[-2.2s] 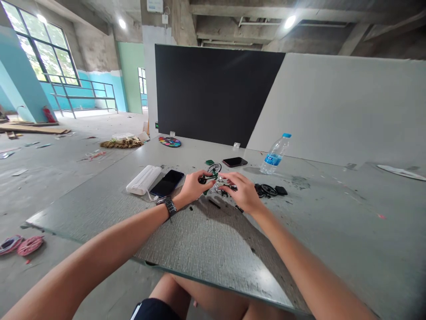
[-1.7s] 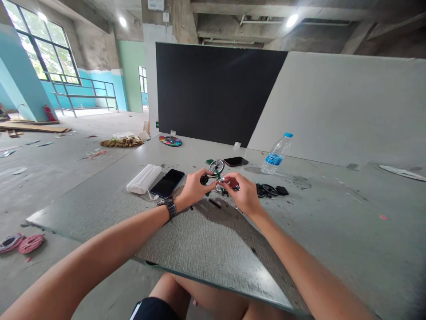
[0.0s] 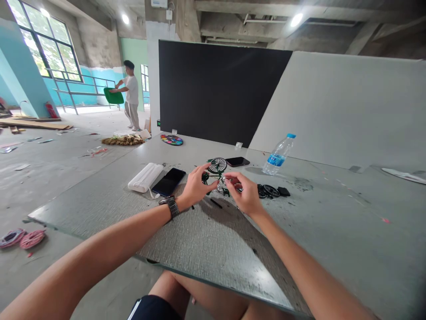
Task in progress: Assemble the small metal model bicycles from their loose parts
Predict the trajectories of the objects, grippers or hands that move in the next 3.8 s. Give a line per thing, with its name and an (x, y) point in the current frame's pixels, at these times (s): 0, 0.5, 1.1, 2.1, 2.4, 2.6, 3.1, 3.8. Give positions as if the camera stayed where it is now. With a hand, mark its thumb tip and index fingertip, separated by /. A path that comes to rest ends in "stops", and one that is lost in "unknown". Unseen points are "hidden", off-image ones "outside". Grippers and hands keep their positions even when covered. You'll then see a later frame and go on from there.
green model bicycle: (216, 174) (218, 177) (211, 186) (209, 193) (208, 193) (207, 192) (205, 193) (208, 195)
left hand: (217, 181)/(213, 164) (219, 183)/(215, 172) (220, 176)/(220, 182) (215, 176)/(225, 186) (217, 176)/(228, 185) (217, 176)/(226, 181) (215, 178)/(220, 185) (213, 175)/(224, 174)
right hand: (225, 181)/(223, 177) (226, 180)/(223, 178) (225, 180)/(223, 171) (221, 185)/(223, 169) (223, 183)/(216, 175) (224, 182)/(215, 174) (222, 182)/(214, 170) (223, 181)/(223, 181)

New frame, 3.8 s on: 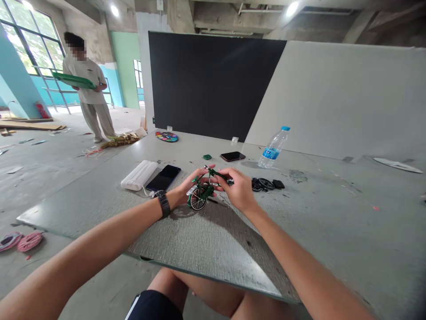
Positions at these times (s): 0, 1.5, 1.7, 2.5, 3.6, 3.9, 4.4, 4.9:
left hand: (207, 170)/(218, 169) (207, 170)/(220, 173) (207, 171)/(220, 173) (204, 166)/(215, 165) (204, 168)/(209, 158) (204, 167)/(208, 160) (204, 168)/(210, 157) (205, 173)/(212, 163)
right hand: (218, 176)/(217, 176) (219, 174)/(218, 173) (219, 175)/(218, 174) (219, 176)/(216, 173) (219, 178)/(214, 175) (220, 177)/(214, 174) (218, 177)/(215, 174) (210, 185)/(209, 171)

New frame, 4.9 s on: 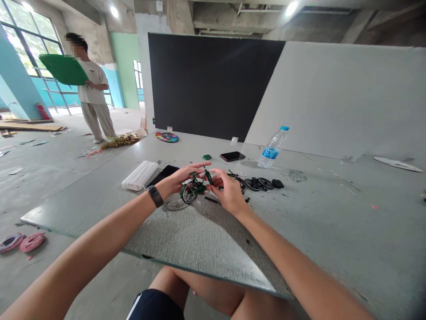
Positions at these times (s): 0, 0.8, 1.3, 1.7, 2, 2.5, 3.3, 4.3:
green model bicycle: (196, 187) (198, 191) (200, 193) (201, 194) (201, 194) (201, 194) (196, 187) (195, 187)
small black screwdriver: (212, 200) (212, 200) (212, 200) (212, 200) (212, 200) (212, 200) (212, 198) (239, 189)
left hand: (205, 173)/(212, 163) (210, 179)/(216, 170) (216, 178)/(222, 172) (217, 179)/(223, 173) (218, 180)/(224, 173) (215, 178)/(218, 177) (209, 172)/(208, 173) (208, 173)/(209, 174)
right hand: (210, 185)/(209, 171) (209, 192)/(208, 176) (216, 178)/(216, 179) (216, 178)/(216, 178) (216, 178)/(215, 176) (218, 178)/(216, 177) (207, 202)/(210, 199) (238, 185)/(233, 188)

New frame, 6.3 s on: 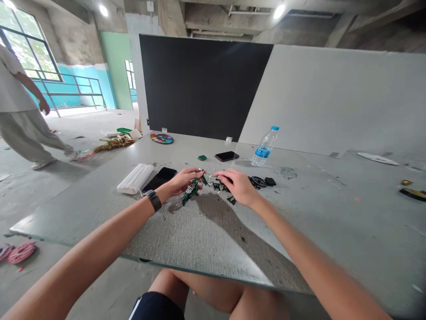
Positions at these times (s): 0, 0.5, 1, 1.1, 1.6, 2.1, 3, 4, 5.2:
small black screwdriver: (220, 179) (211, 176) stops
right hand: (221, 175)/(214, 175) (211, 174)/(205, 173) (210, 174)/(204, 173) (210, 174)/(204, 173) (211, 174)/(204, 173) (211, 174)/(204, 173) (210, 173)/(209, 176) (210, 175)/(210, 179) (210, 176)/(211, 179)

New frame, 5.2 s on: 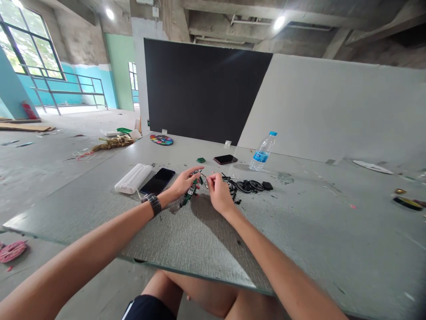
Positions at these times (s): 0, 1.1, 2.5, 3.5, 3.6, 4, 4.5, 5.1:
small black screwdriver: (208, 179) (208, 180) (209, 182) (220, 174) (223, 175) (224, 176) (223, 176) (217, 189)
left hand: (201, 173)/(205, 167) (202, 175)/(205, 168) (204, 175)/(206, 170) (196, 167)/(200, 162) (193, 165)/(200, 162) (185, 160)/(203, 169) (192, 162)/(199, 178) (191, 161)/(197, 174)
right hand: (208, 178)/(208, 182) (207, 180)/(209, 181) (207, 177)/(208, 182) (218, 171)/(217, 178) (220, 172)/(220, 179) (225, 178)/(223, 180) (220, 178)/(224, 184) (213, 193)/(213, 188)

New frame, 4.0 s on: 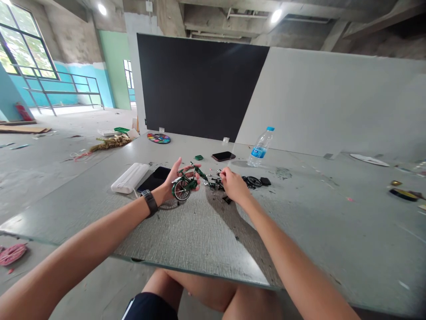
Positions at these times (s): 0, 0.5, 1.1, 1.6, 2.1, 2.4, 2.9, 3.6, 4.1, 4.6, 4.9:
small black screwdriver: (222, 172) (221, 173) (216, 186) hidden hidden hidden hidden hidden (228, 168) (228, 171) (231, 175)
left hand: (182, 158)/(201, 166) (189, 160)/(196, 176) (187, 158)/(194, 172) (187, 159)/(192, 170) (199, 181)/(194, 170) (197, 184)/(194, 176) (200, 187)/(198, 185) (203, 186)/(203, 183) (204, 180)/(204, 183) (205, 180)/(206, 181) (197, 170)/(197, 171)
right hand: (223, 175)/(221, 177) (218, 175)/(222, 181) (212, 190)/(212, 186) (239, 169)/(241, 174) (248, 175)/(246, 177) (241, 188)/(245, 183) (228, 185)/(230, 184) (223, 181)/(232, 180) (211, 179)/(227, 178) (214, 174)/(228, 178) (230, 176)/(230, 181)

